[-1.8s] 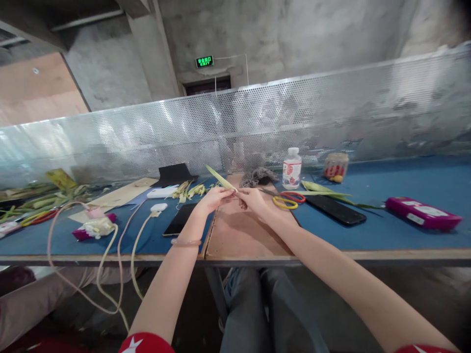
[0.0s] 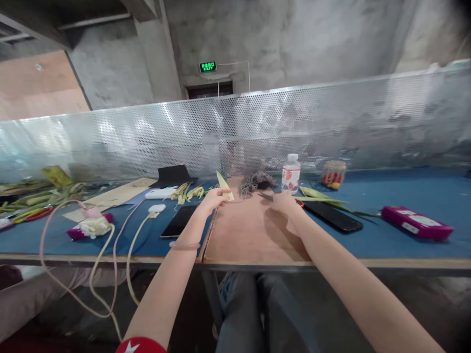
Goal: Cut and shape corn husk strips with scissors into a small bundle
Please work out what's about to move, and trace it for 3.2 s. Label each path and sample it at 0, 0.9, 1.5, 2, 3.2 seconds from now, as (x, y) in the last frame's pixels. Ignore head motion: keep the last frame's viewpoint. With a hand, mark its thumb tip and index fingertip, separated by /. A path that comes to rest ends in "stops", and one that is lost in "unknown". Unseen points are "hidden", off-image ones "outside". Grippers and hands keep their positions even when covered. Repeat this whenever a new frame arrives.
pale green corn husk: (224, 186) (220, 180) (207, 171) (213, 170) (212, 170)
scissors with yellow and red handles: (282, 201) (261, 197) (242, 201) stops
left hand: (230, 199)/(231, 191) (230, 192)/(225, 178) (217, 180)/(208, 166) (224, 183)/(216, 167) (220, 184)/(213, 166)
right hand: (269, 203)/(271, 197) (261, 201)/(263, 198) (241, 197)/(244, 209) stops

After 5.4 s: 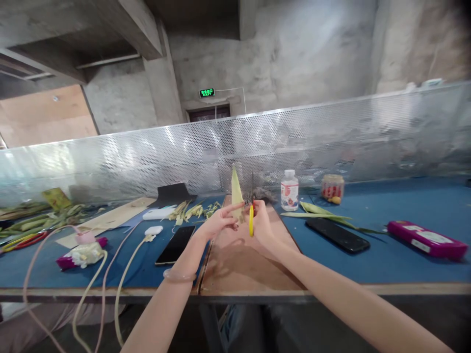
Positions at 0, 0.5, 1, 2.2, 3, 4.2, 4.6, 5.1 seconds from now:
pale green corn husk: (237, 194) (230, 192) (229, 192) (234, 193) (227, 192) (210, 184) stops
scissors with yellow and red handles: hidden hidden (247, 214) (246, 214) hidden (237, 222) stops
left hand: (239, 221)/(244, 204) (233, 216)/(237, 199) (233, 217)/(237, 199) (235, 219)/(240, 204) (231, 215)/(233, 195) (223, 205)/(219, 185) stops

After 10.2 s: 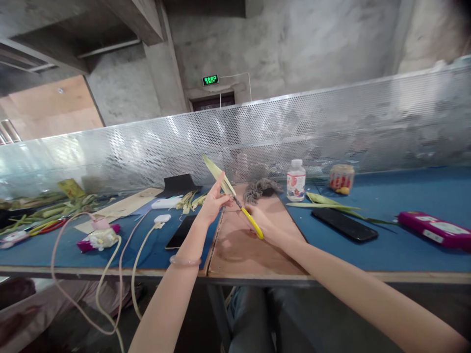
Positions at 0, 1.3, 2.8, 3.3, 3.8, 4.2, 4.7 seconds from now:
pale green corn husk: (218, 176) (219, 176) (235, 185) (240, 190) (244, 187) (240, 193) (240, 195)
scissors with yellow and red handles: (242, 209) (242, 210) hidden (253, 225) stops
left hand: (232, 197)/(223, 173) (233, 198)/(224, 173) (235, 208)/(238, 180) (239, 213)/(245, 187) (240, 200)/(240, 189) (242, 203)/(241, 205) (242, 206)/(240, 208)

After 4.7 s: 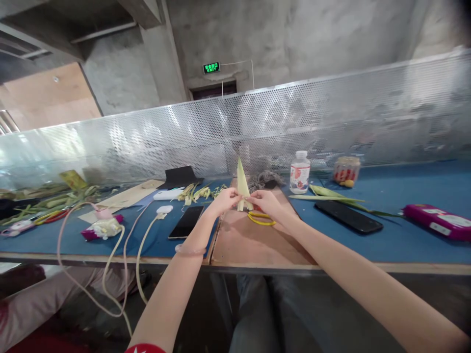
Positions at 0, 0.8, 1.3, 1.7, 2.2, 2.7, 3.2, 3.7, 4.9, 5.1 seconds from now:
pale green corn husk: (243, 186) (243, 190) (244, 193) (247, 195) (245, 193) (244, 196) (244, 197) (246, 195) (244, 205) (245, 206)

